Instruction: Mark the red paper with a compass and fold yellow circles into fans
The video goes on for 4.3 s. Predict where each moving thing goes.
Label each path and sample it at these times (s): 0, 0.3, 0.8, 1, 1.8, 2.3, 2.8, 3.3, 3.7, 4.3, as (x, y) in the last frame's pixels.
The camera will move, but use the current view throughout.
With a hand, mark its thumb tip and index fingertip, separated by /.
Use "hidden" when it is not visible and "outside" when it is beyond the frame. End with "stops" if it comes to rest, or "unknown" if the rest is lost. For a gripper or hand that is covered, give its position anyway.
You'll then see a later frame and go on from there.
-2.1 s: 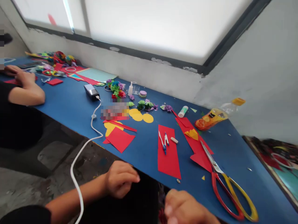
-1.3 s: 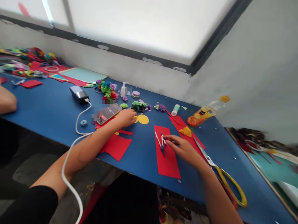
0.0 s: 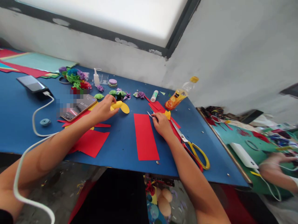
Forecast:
yellow paper circle: (117, 105) (120, 109) (131, 130) (134, 130) (139, 122) (134, 122) (137, 123) (135, 125) (132, 127) (135, 125)
left hand: (118, 108)/(116, 102) (123, 114)/(119, 109) (133, 128)/(132, 121) (136, 133)/(134, 125) (135, 118)/(135, 122) (131, 120)/(134, 120) (135, 129)/(138, 124) (134, 126)/(136, 125) (136, 132)/(134, 132) (130, 129)/(132, 132)
right hand: (153, 117)/(150, 116) (150, 118)/(148, 114) (136, 128)/(132, 124) (137, 126)/(134, 125) (142, 124)/(136, 119) (137, 127)/(134, 123) (137, 123)/(140, 119) (138, 122)/(138, 123) (136, 125)/(135, 125) (136, 127)/(134, 125)

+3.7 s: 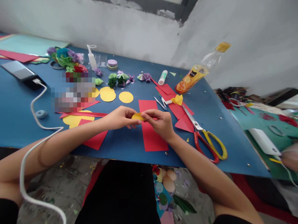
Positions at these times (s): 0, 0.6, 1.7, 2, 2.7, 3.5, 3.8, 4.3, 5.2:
yellow paper circle: (137, 117) (140, 114) (142, 111) (144, 110) (140, 124) (144, 116) (143, 115) (142, 117) (141, 112)
left hand: (142, 122)/(140, 122) (135, 118)/(137, 122) (140, 114)/(142, 112) (141, 113)/(142, 114) (137, 122)/(136, 123) (145, 120)/(144, 120) (143, 120)/(143, 117) (141, 120)/(142, 117) (142, 117)/(141, 119)
right hand: (142, 114)/(141, 114) (142, 116)/(140, 113) (144, 110)/(147, 106) (144, 111)/(147, 106) (145, 118)/(138, 107) (143, 117)/(149, 107) (142, 116)/(147, 106) (142, 116)/(145, 108) (141, 116)/(144, 108)

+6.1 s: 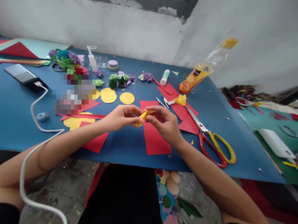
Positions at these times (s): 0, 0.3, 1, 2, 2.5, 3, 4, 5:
left hand: (143, 120)/(144, 117) (139, 121)/(139, 122) (138, 116)/(143, 109) (138, 114)/(143, 111) (137, 114)/(143, 111) (137, 114)/(143, 111) (141, 121)/(145, 115) (142, 111)/(143, 113)
right hand: (145, 117)/(146, 110) (141, 121)/(140, 115) (145, 116)/(143, 114) (146, 116)/(145, 115) (146, 118)/(143, 116) (145, 117)/(144, 114) (141, 120)/(142, 116) (142, 118)/(142, 112)

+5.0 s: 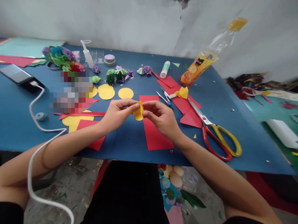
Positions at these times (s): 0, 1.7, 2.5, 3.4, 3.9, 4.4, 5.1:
yellow paper circle: (139, 111) (142, 109) (193, 95) (197, 97) stops
yellow paper circle: (126, 93) (126, 93) (125, 94) (133, 92) (136, 99) (136, 102) (139, 108)
left hand: (140, 105)/(141, 108) (140, 107)/(141, 107) (128, 100)/(126, 94) (135, 97)/(135, 95) (146, 107)/(144, 103) (147, 111)/(141, 107) (142, 111)/(140, 108)
right hand: (141, 113)/(141, 106) (147, 111)/(141, 108) (197, 96)/(192, 94) (140, 104)/(142, 95) (144, 104)/(145, 105) (142, 109)/(143, 108) (147, 107)/(145, 108)

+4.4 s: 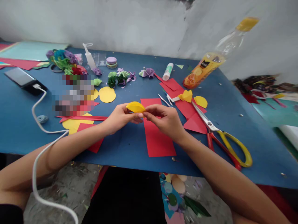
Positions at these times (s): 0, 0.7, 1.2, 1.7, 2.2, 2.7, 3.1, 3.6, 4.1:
yellow paper circle: (136, 108) (139, 113) (141, 112) (142, 113) (146, 118) (143, 120) (141, 110) (143, 111) (142, 117)
left hand: (147, 117)/(142, 112) (142, 116)/(141, 113) (140, 114)/(143, 108) (143, 112)/(144, 115) (142, 116)/(144, 110) (141, 121)/(144, 109) (138, 113)/(137, 108) (138, 109)/(139, 98) (141, 116)/(140, 112)
right hand: (142, 114)/(143, 113) (148, 113)/(145, 113) (142, 116)/(143, 114) (146, 111)/(145, 107) (143, 116)/(142, 107) (142, 118)/(143, 102) (145, 113)/(144, 111) (147, 109)/(142, 107) (145, 112)/(140, 112)

